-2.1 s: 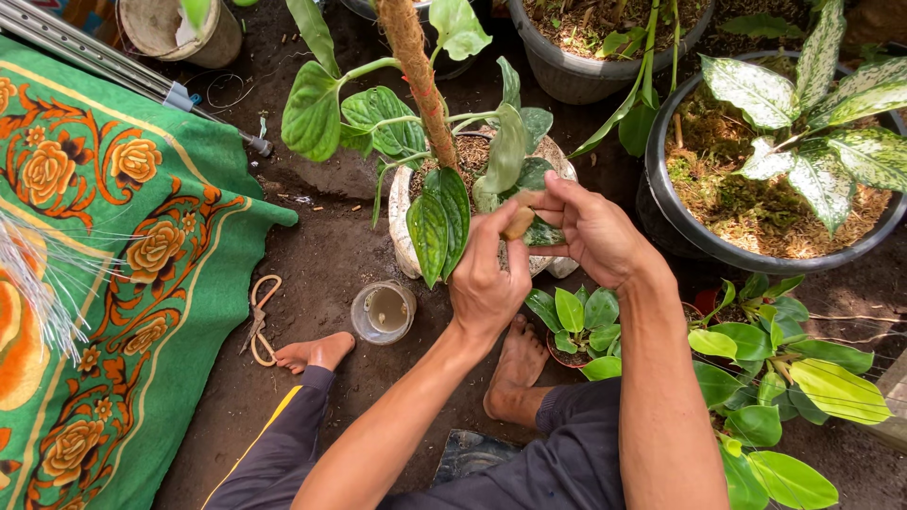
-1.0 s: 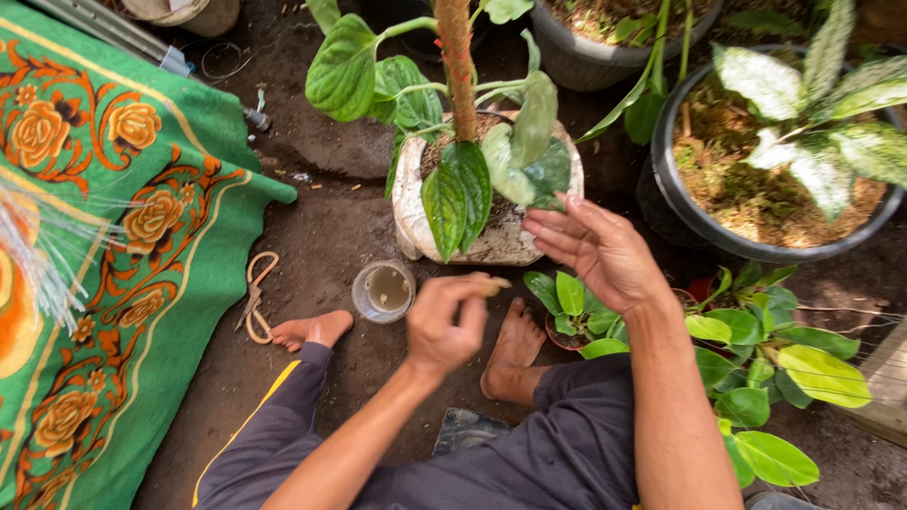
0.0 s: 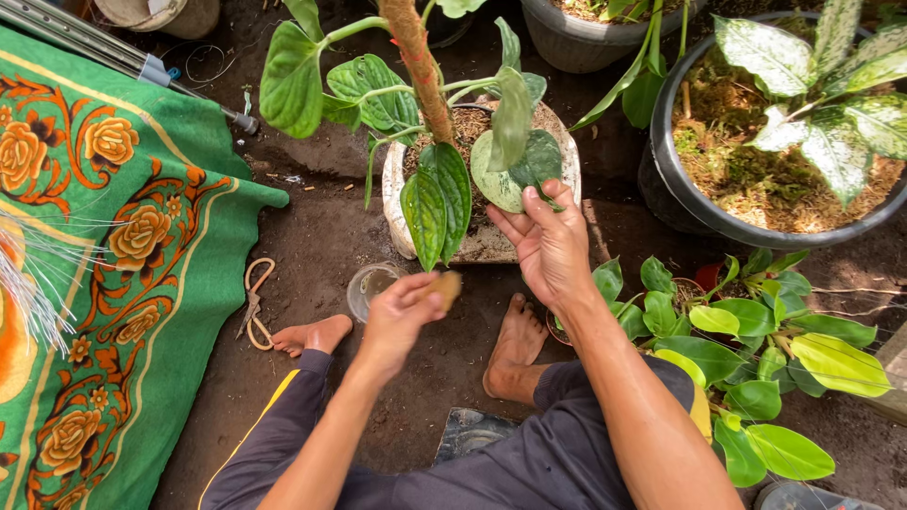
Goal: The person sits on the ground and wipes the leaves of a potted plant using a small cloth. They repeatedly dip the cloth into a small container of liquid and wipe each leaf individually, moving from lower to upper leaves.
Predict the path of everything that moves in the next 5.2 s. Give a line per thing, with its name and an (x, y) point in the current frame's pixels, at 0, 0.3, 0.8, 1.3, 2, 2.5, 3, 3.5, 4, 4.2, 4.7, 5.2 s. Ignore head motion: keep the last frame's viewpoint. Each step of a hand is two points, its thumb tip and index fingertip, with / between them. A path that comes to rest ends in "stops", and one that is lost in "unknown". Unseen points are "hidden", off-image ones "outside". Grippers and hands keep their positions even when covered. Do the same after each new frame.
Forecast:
small tan cloth: (444, 290) (470, 267) (537, 206) (520, 176) (521, 177) (497, 169) (515, 164) (547, 206) (537, 208) (513, 163) (555, 239) (392, 282)
left hand: (438, 295)/(436, 275) (507, 201)/(507, 181) (516, 220)/(536, 192) (500, 204)/(515, 183) (503, 196)/(519, 178) (486, 186)/(493, 172) (496, 191)/(511, 173) (521, 226)/(535, 206) (518, 226)/(528, 215) (500, 191)/(509, 174) (527, 249)/(538, 237) (386, 284)/(395, 272)
right hand: (530, 194)/(540, 184) (530, 192)/(530, 161) (550, 203)/(530, 175) (557, 203)/(526, 180) (584, 190)/(525, 175) (527, 203)/(531, 165) (532, 203)/(538, 170) (557, 194)/(540, 161) (567, 193)/(545, 162) (562, 195)/(540, 165) (578, 192)/(535, 174) (585, 178)/(536, 154)

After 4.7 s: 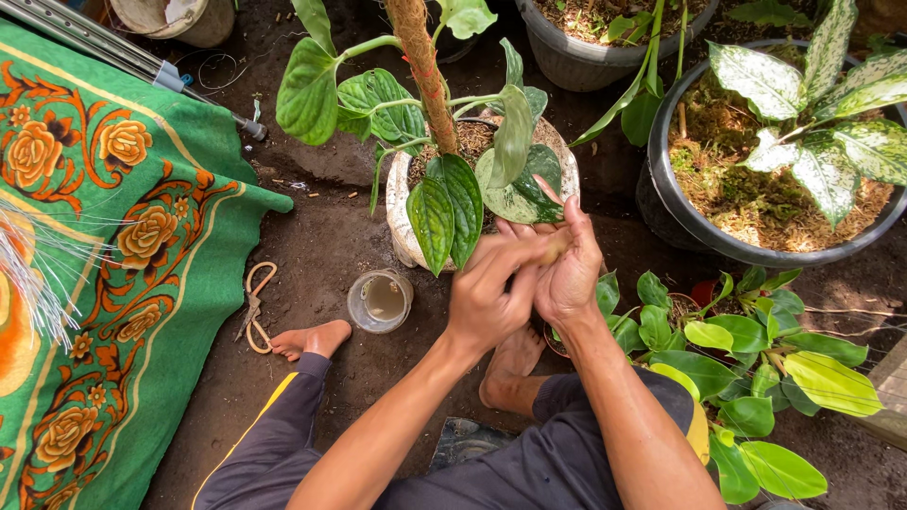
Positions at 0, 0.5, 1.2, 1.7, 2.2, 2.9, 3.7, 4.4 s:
small tan cloth: (554, 248) (392, 289) (484, 255) (528, 179) (528, 174) (527, 167) (388, 291) (391, 298)
left hand: (527, 258)/(538, 246) (387, 290)/(396, 279) (472, 268)/(468, 243) (519, 209)/(526, 189) (491, 187)/(500, 169) (510, 198)/(522, 178) (388, 289)/(387, 279) (391, 298)/(391, 288)
right hand: (577, 204)/(535, 186) (583, 190)/(537, 166) (580, 195)/(537, 170) (575, 202)/(534, 184) (549, 204)/(534, 186) (558, 202)/(540, 193) (562, 192)/(596, 159) (534, 191)/(538, 175)

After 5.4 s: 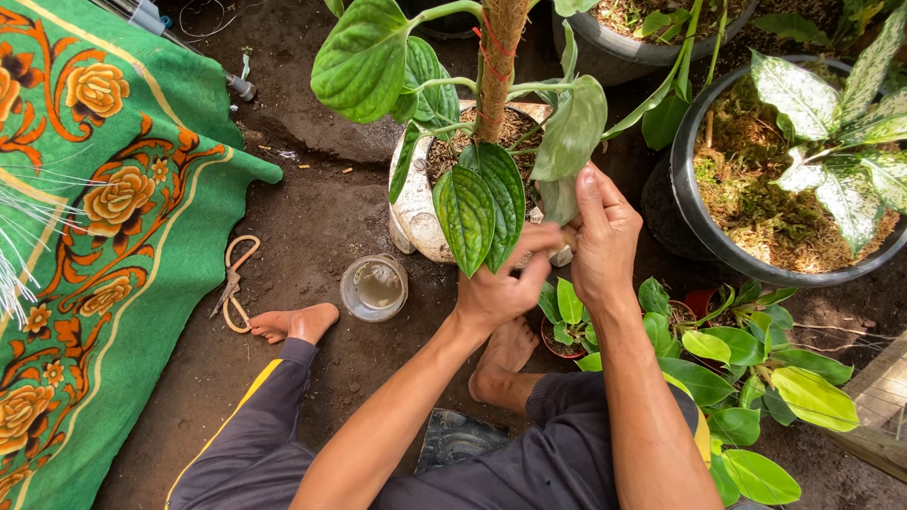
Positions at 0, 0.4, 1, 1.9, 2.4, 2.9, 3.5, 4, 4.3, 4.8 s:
small tan cloth: (564, 235) hidden hidden hidden hidden (550, 223) (435, 263) (384, 281) (376, 282) hidden
left hand: (544, 250)/(558, 236) (557, 206)/(568, 185) (555, 180)/(551, 157) (548, 182)/(547, 171) (560, 180)/(557, 161) (532, 224)/(537, 213) (486, 267)/(494, 253) (378, 283)/(386, 274) (366, 283)/(373, 270) (519, 218)/(510, 208)
right hand: (588, 176)/(570, 156) (591, 173)/(571, 155) (585, 173)/(565, 155) (589, 172)/(569, 155) (587, 173)/(560, 156) (571, 174)/(562, 153) (584, 166)/(552, 165) (588, 162)/(559, 157) (588, 161)/(558, 157) (587, 161)/(556, 164)

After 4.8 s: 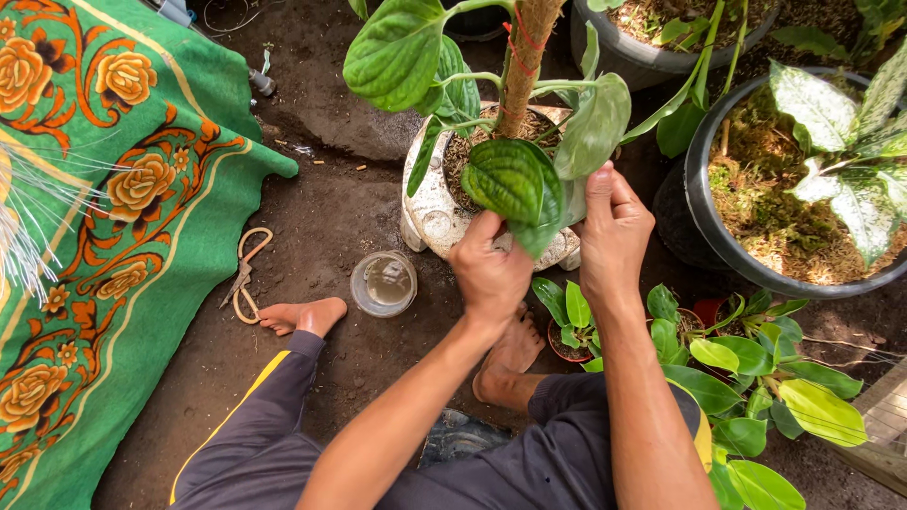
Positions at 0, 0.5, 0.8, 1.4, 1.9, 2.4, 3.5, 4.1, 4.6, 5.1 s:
small tan cloth: hidden hidden hidden (541, 224) (551, 240) hidden hidden hidden (467, 284) (376, 289)
left hand: (533, 222)/(524, 211) (569, 193)/(566, 175) (554, 176)/(552, 151) (526, 226)/(535, 210) (531, 243)/(540, 224) (557, 168)/(550, 151) (513, 267)/(521, 247) (531, 203)/(526, 187) (460, 286)/(462, 269) (377, 290)/(374, 278)
right hand: (603, 168)/(571, 170) (588, 175)/(569, 171) (594, 172)/(566, 167) (567, 183)/(560, 167) (585, 173)/(564, 164) (581, 175)/(563, 165) (570, 177)/(556, 168) (561, 195)/(552, 175) (618, 207)/(608, 211) (535, 217)/(528, 212)

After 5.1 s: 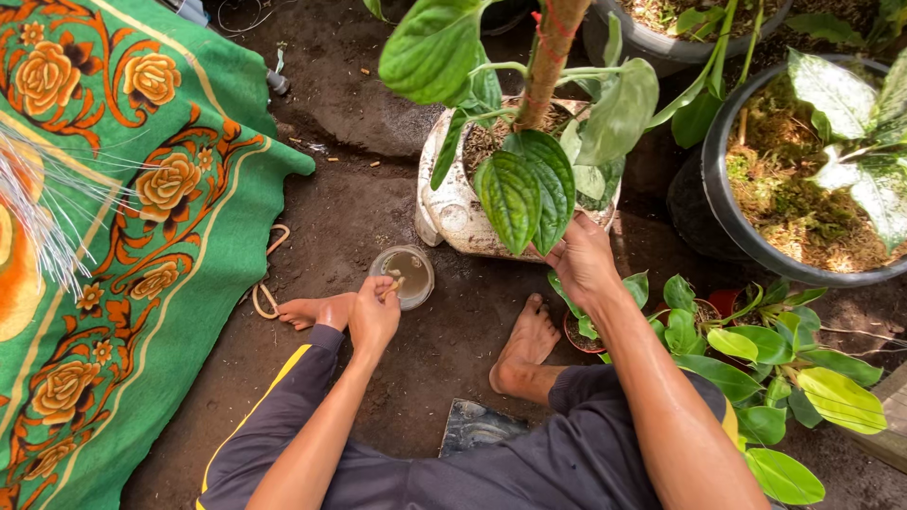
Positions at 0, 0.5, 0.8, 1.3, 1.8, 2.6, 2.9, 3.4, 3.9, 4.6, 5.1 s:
small tan cloth: (393, 283) (417, 275) (412, 274) (403, 272) (425, 292) (525, 198) (545, 231) (547, 228) (535, 190) (565, 250) (560, 197)
left hand: (394, 285)/(391, 272) (413, 274)/(417, 264) (416, 272)/(418, 270) (401, 270)/(396, 256) (425, 294)/(425, 277) (506, 217)/(513, 195) (524, 249)/(542, 235) (527, 229)/(539, 213) (523, 209)/(529, 191) (535, 258)/(556, 244) (535, 217)/(551, 199)
right hand: (552, 210)/(544, 204) (485, 209)/(489, 209) (455, 232)/(453, 236) (565, 256)/(565, 251) (528, 229)/(523, 217) (549, 220)/(539, 202) (557, 220)/(545, 215) (557, 225)/(545, 203) (553, 227)/(548, 203) (567, 225)/(549, 225) (565, 221)/(546, 204)

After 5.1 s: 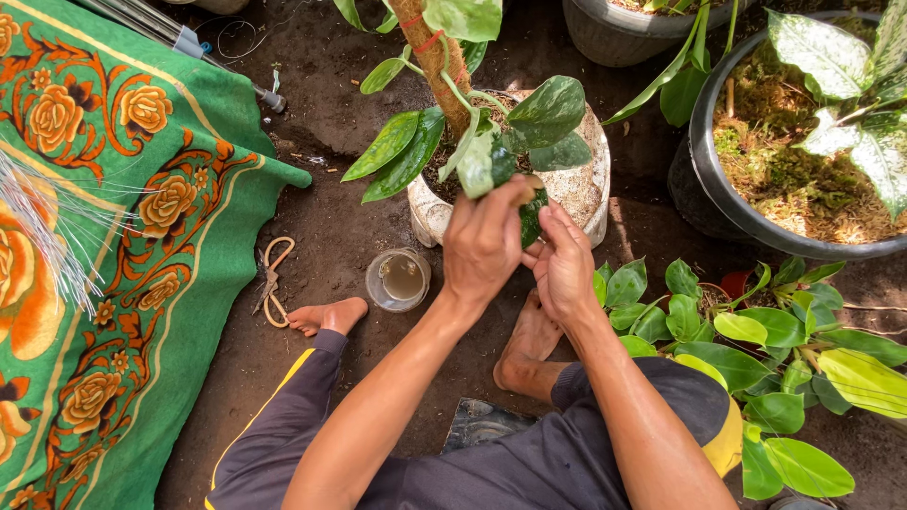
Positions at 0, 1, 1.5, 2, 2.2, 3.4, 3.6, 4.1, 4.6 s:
small tan cloth: (533, 183) (493, 194) (510, 219) (425, 258) (402, 273) (523, 207) (521, 252) (542, 216) (532, 205)
left hand: (511, 205)/(523, 186) (476, 202)/(494, 188) (483, 242)/(497, 222) (411, 266)/(413, 254) (398, 270)/(402, 257) (504, 226)/(520, 209) (500, 261)/(516, 246) (521, 230)/(540, 198) (507, 218)/(520, 199)
right hand: (548, 208)/(529, 192) (547, 207)/(530, 192) (547, 205)/(537, 187) (555, 205)/(548, 190) (554, 204)/(540, 185) (553, 205)/(542, 189) (554, 205)/(540, 197) (567, 202)/(541, 198) (535, 209)/(527, 188)

